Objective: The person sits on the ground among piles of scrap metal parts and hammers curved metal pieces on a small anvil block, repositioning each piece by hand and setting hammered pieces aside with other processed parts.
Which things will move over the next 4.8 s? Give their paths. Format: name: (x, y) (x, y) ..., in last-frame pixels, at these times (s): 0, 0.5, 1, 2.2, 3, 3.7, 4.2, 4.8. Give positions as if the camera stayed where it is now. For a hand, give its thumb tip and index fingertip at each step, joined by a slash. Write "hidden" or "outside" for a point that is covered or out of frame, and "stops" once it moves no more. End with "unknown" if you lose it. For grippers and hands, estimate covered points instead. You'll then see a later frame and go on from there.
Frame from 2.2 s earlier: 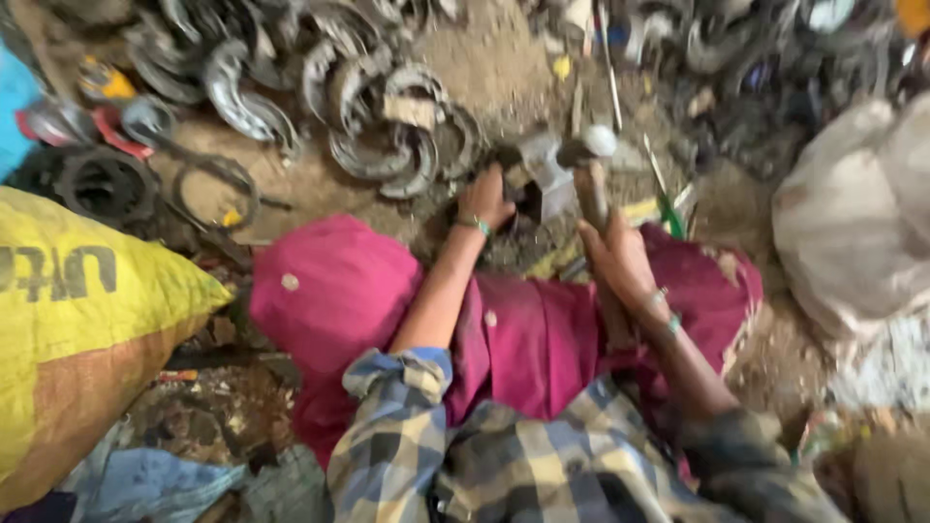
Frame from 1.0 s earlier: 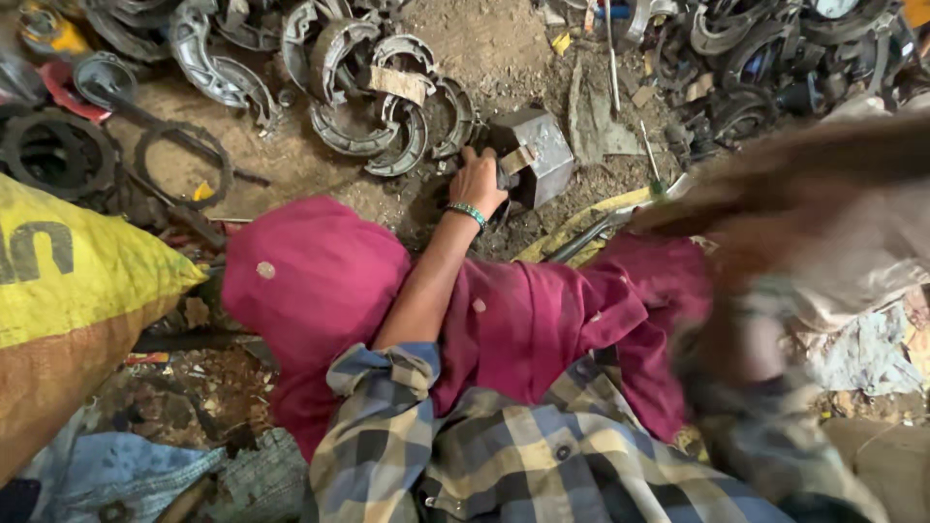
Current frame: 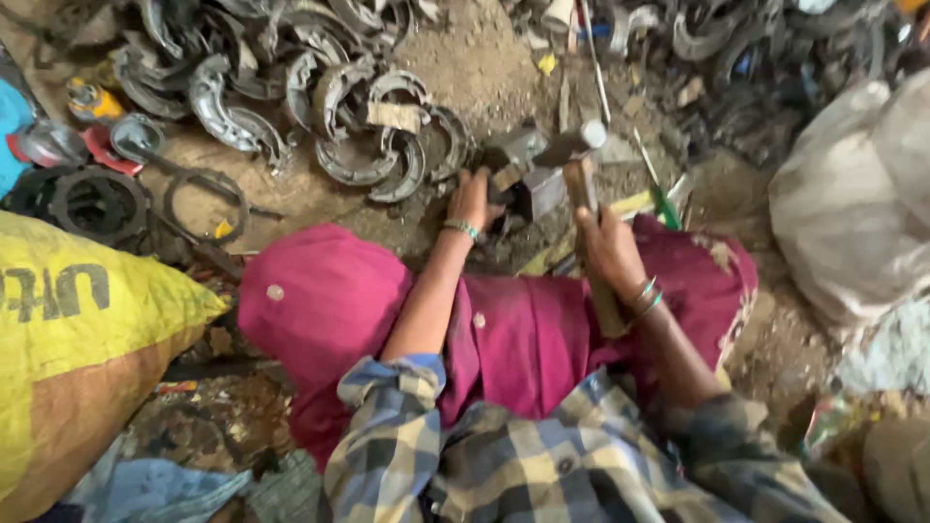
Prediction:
wooden-handled hammer: (581, 189) (600, 252) (600, 252) (600, 252) (600, 252) (600, 252) (600, 252) (587, 253)
brake shoe wrapped in gray rag: (498, 186) (490, 184) (482, 167) (481, 267) (486, 261) (491, 252) (466, 226) (485, 198)
left hand: (503, 207)/(491, 166) (500, 208)/(483, 164) (489, 190)/(468, 150) (506, 264)/(491, 265) (512, 239)/(511, 242) (513, 229)/(510, 232) (478, 201)/(477, 200) (491, 226)/(471, 191)
right hand: (582, 216)/(589, 223) (601, 237)/(611, 233) (535, 145)/(538, 126) (550, 241)/(541, 238) (531, 234)/(546, 236) (536, 233)/(546, 224) (822, 185)/(876, 170) (576, 241)/(568, 251)

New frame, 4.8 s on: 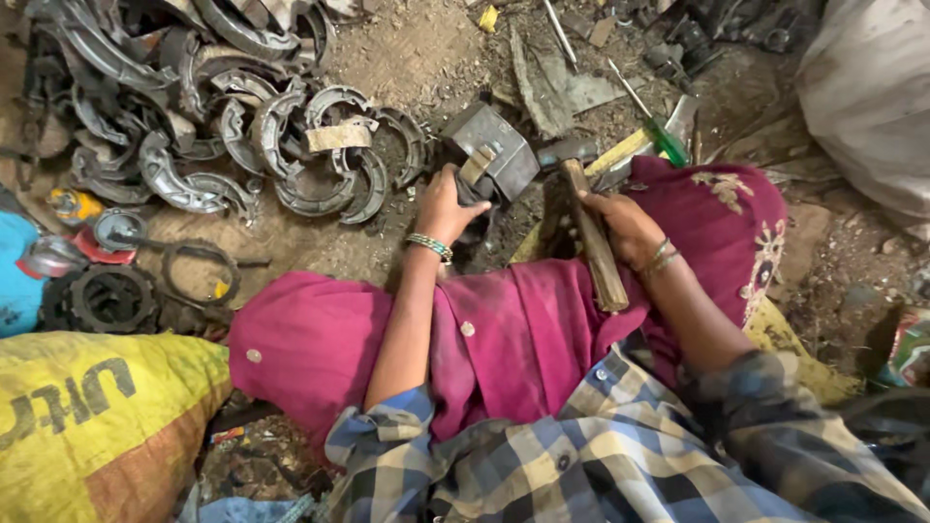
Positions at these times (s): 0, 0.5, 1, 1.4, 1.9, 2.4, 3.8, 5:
wooden-handled hammer: (586, 215) (634, 161) (550, 175) (565, 147) (655, 126) (560, 196) (587, 223) (587, 223)
brake shoe wrapped in gray rag: (474, 177) (479, 177) (470, 170) (475, 171) (474, 174) (454, 159) (356, 139) (280, 180)
left hand: (488, 205)/(458, 174) (490, 198)/(460, 161) (491, 187)/(454, 155) (491, 188)/(457, 153) (488, 192)/(457, 156) (468, 182)/(440, 146) (379, 129)/(312, 117) (281, 148)/(201, 163)
right hand: (582, 196)/(577, 208) (608, 212)/(641, 168) (549, 214)/(574, 161) (563, 195)/(594, 157) (595, 183)/(645, 137) (559, 232)/(576, 202) (586, 227)/(582, 204) (462, 232)/(459, 223)

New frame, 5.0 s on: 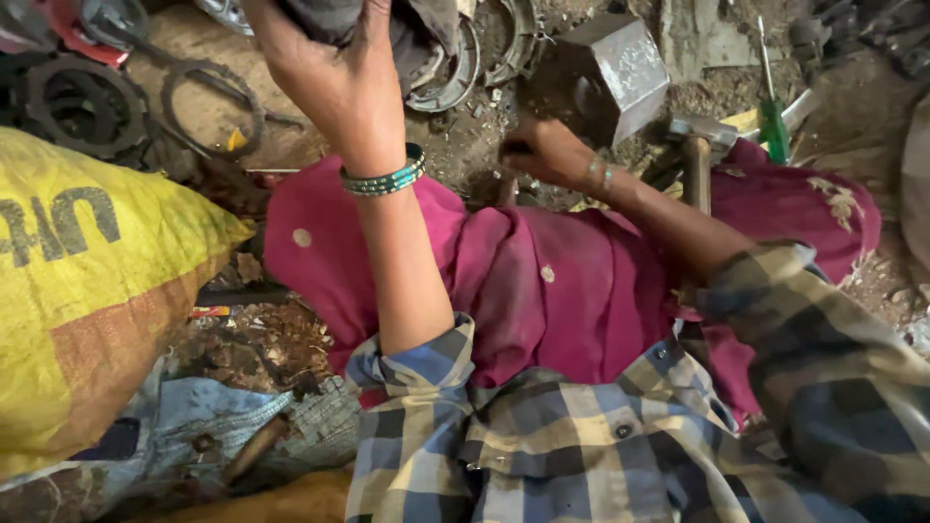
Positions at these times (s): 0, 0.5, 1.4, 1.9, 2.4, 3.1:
brake shoe wrapped in gray rag: (363, 22) (373, 19) (391, 15) outside outside (503, 95)
small dark metal scraps: (514, 148) (528, 95) (540, 101) (528, 138) outside hidden
right hand: (508, 159)/(505, 148) (513, 106)/(515, 101) (542, 90)/(529, 93) (523, 152)/(510, 138) outside (668, 145)/(676, 130)

